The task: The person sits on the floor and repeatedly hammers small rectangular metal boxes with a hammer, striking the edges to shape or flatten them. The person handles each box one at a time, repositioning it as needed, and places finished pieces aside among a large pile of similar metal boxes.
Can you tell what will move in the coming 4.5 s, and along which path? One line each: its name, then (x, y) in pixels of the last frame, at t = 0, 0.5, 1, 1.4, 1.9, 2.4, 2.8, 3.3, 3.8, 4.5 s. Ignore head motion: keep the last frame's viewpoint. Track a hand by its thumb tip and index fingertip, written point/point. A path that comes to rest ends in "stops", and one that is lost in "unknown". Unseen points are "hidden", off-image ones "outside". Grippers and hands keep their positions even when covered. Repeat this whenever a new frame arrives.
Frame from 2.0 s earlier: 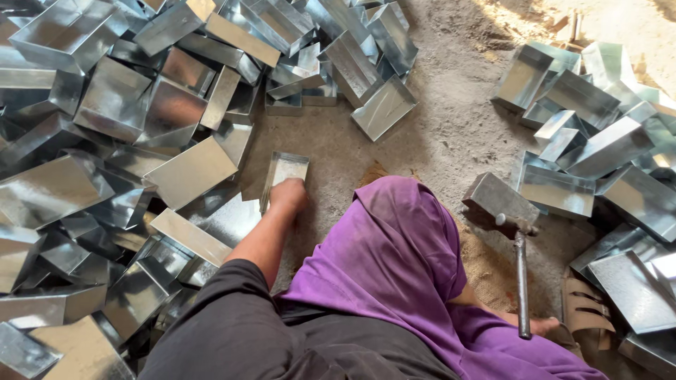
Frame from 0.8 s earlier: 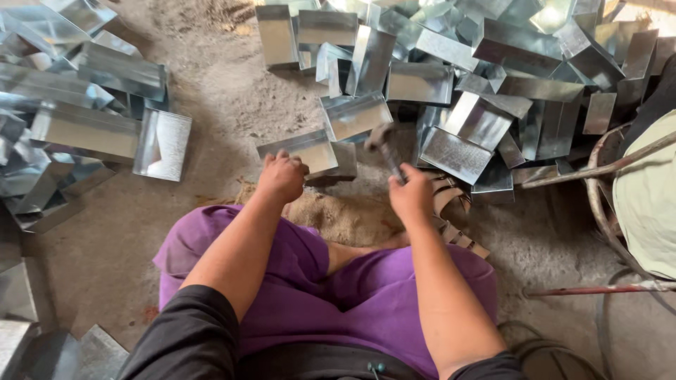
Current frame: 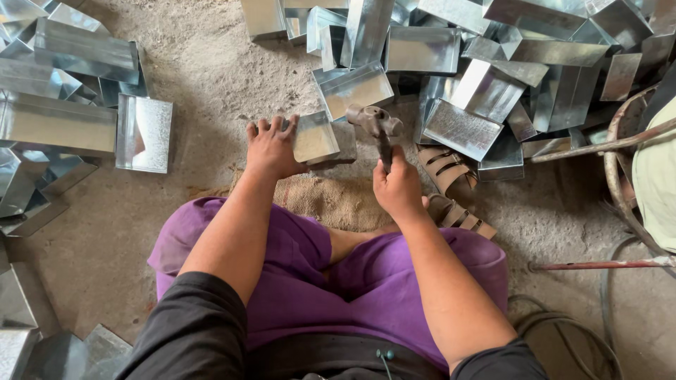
small rectangular sheet-metal box: (302, 140) (304, 141) (307, 145) (319, 123) (331, 136) (298, 131) (292, 134) (293, 136) (298, 142) (288, 156)
ball-peen hammer with metal handle: (381, 142) (370, 156) (371, 156) (377, 153) (386, 83) (467, 101) (373, 140) (379, 135) (385, 136) (432, 125)
left hand: (310, 174)/(293, 113) (312, 177)/(292, 113) (298, 127)/(297, 123) (293, 123)/(298, 98) (308, 133)/(310, 116) (306, 131)/(312, 123) (304, 128)/(311, 123) (304, 130)/(311, 123) (316, 176)/(304, 113) (303, 149)/(269, 119)
right hand: (378, 163)/(383, 152) (374, 173)/(377, 162) (371, 175)/(378, 164) (383, 178)/(387, 167) (384, 132)/(388, 107) (440, 151)/(444, 137) (376, 166)/(385, 147) (379, 163)/(387, 148) (385, 164)/(398, 151) (417, 163)/(419, 155)

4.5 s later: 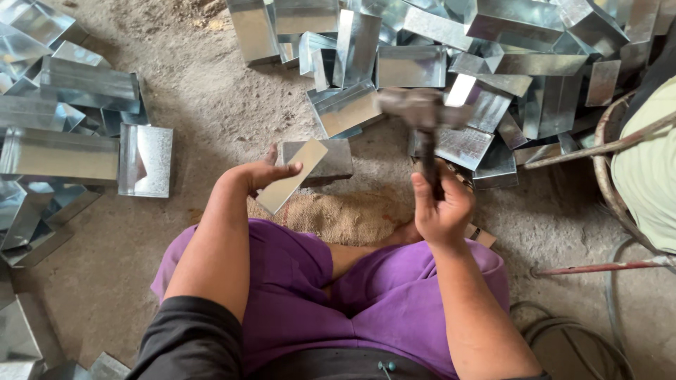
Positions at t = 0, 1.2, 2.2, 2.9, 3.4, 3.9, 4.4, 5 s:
small rectangular sheet-metal box: (288, 176) (271, 151) (267, 157) (269, 157) (272, 155) (308, 155) (299, 173) (296, 160)
ball-peen hammer with metal handle: (427, 142) (385, 191) (358, 200) (358, 199) (360, 195) (381, 184) (380, 174) (380, 158)
left hand: (302, 168)/(268, 141) (289, 175)/(249, 125) (286, 171)/(242, 132) (288, 172)/(243, 132) (293, 172)/(249, 130) (288, 151)/(258, 130) (294, 158)/(294, 150) (305, 157)/(307, 145)
right hand: (414, 179)/(416, 170) (374, 196)/(378, 203) (348, 217)/(360, 214) (349, 218)/(363, 210) (355, 206)/(357, 207) (373, 195)/(375, 198) (375, 196)/(377, 184) (385, 187)/(387, 165)

